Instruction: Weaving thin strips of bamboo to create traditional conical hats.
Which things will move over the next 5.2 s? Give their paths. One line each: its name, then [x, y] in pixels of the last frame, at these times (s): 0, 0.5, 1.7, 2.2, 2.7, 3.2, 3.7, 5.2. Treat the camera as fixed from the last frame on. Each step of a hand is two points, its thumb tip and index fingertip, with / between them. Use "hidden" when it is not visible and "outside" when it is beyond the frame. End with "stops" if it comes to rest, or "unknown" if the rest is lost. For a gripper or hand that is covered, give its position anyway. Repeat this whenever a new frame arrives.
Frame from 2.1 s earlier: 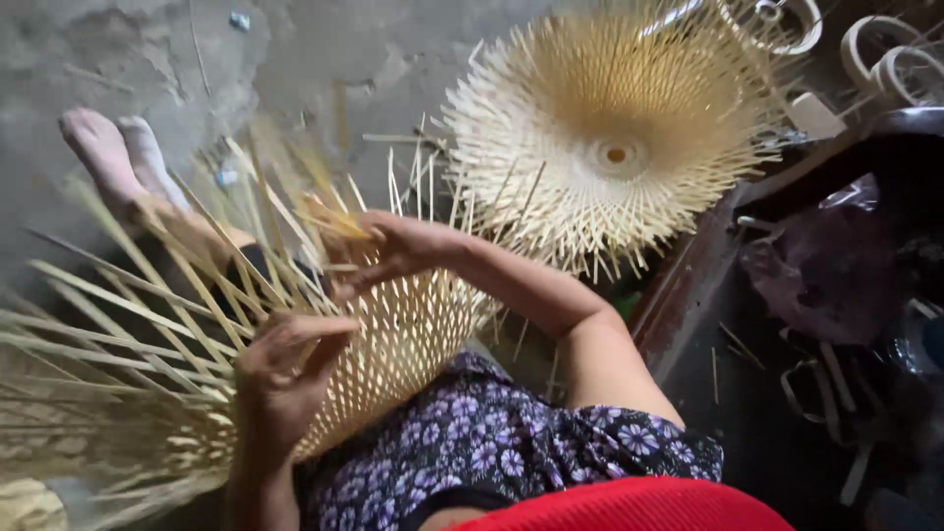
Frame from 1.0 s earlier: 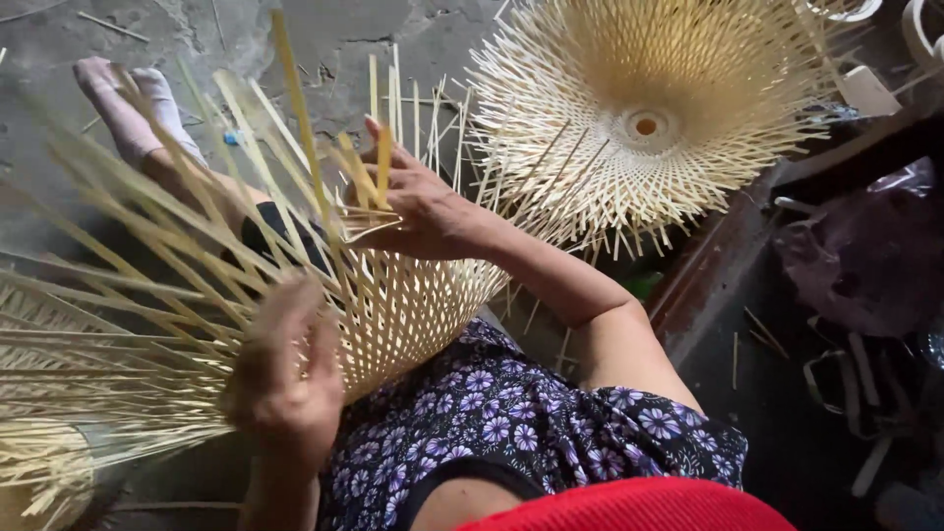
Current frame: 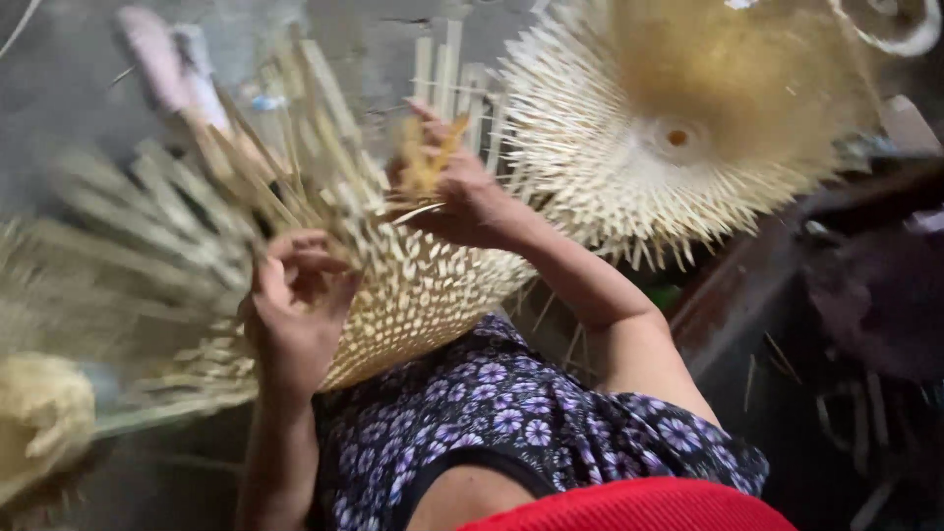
partly woven bamboo hat with long loose strips: [381, 288] [366, 295] [356, 291] stops
left hand: [358, 263]/[318, 238] [365, 271]/[353, 272] [377, 254]/[380, 256] [389, 256]/[376, 261] [395, 263]/[388, 257] [394, 264]/[387, 262] [366, 247]/[353, 247] [373, 252]/[344, 240]
right hand: [394, 218]/[392, 207] [390, 207]/[408, 201] [387, 195]/[398, 172] [369, 224]/[391, 201] [369, 233]/[379, 215] [391, 222]/[394, 201] [377, 193]/[385, 187] [371, 201]/[378, 189]

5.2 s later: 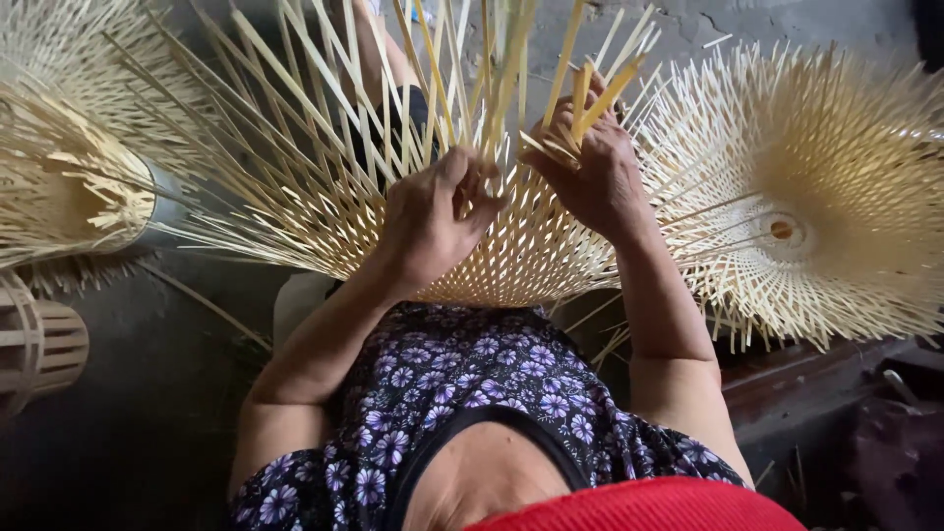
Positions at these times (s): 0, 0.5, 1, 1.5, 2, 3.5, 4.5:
partly woven bamboo hat with long loose strips: [465, 229] [495, 221] [516, 244] [503, 243] [479, 234] [491, 235] [505, 254]
left hand: [507, 198]/[488, 174] [486, 216]/[515, 206] [514, 224]/[524, 224] [521, 206]/[510, 194] [514, 219]/[509, 201] [516, 224]/[515, 199] [500, 213]/[523, 216]
right hand: [524, 150]/[534, 142] [535, 183]/[541, 160] [514, 190]/[544, 183] [539, 184]/[542, 181] [540, 147]/[544, 147] [555, 152]/[558, 117] [513, 191]/[535, 180]

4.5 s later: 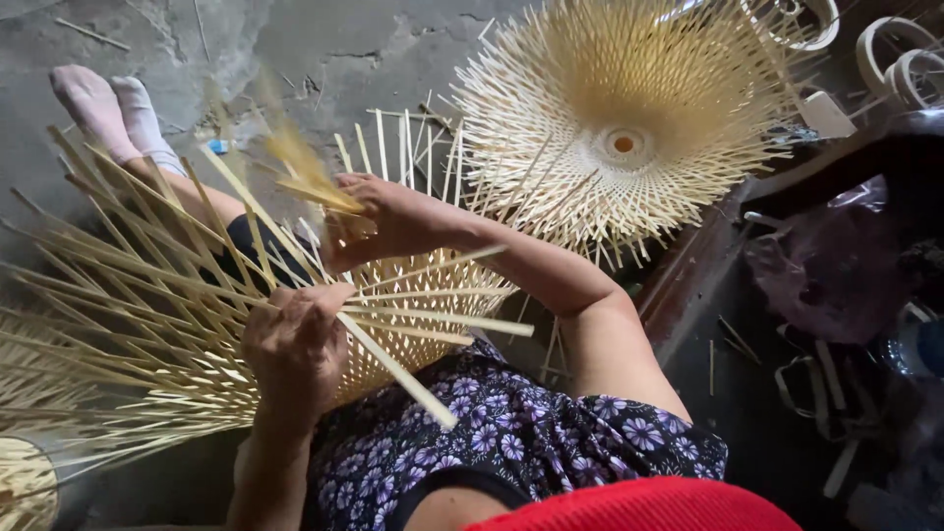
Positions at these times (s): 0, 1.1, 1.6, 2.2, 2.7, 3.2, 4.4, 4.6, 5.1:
partly woven bamboo hat with long loose strips: [361, 324] [352, 328] [355, 323] [341, 302] [320, 315] [320, 306] [325, 309] [317, 315] [310, 317]
left hand: [328, 297]/[341, 292] [348, 312]/[328, 290] [355, 325]/[356, 319] [340, 278]/[311, 268] [326, 285]/[298, 287] [323, 282]/[325, 288] [322, 275]/[311, 280] [307, 264]/[316, 273] [312, 264]/[306, 269]
right hand: [336, 268]/[355, 243] [336, 245]/[328, 216] [362, 271]/[367, 244] [395, 197]/[372, 189] [336, 229]/[337, 211] [319, 233]/[323, 206] [329, 213]/[325, 194] [308, 220]/[312, 204] [313, 224]/[319, 209]

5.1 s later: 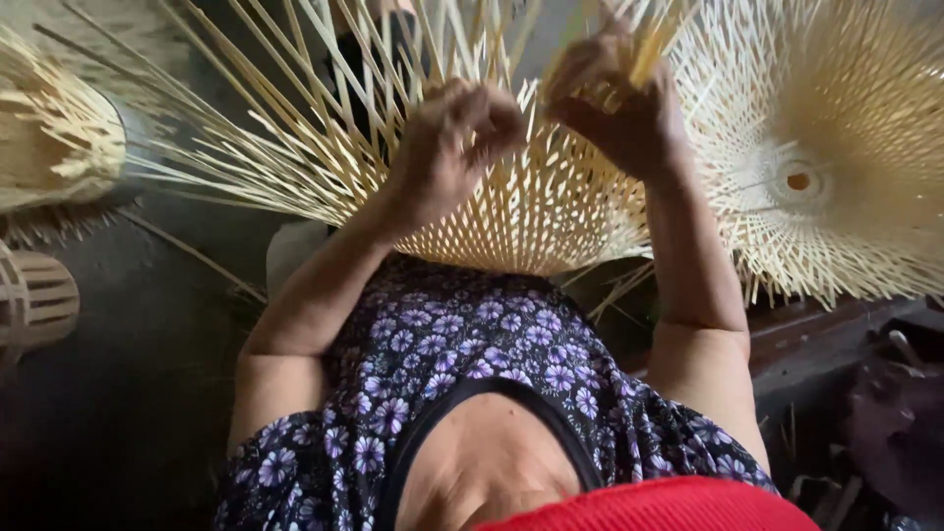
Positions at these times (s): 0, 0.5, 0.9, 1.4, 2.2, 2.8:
left hand: [521, 137]/[518, 138] [447, 101]/[451, 66] [478, 107]/[469, 34] [483, 106]/[474, 59] [484, 98]/[471, 78] [526, 140]/[497, 121]
right hand: [545, 99]/[563, 89] [570, 69]/[565, 59] [562, 84]/[554, 86] [561, 75]/[548, 73] [539, 80]/[536, 92] [530, 96]/[535, 24]

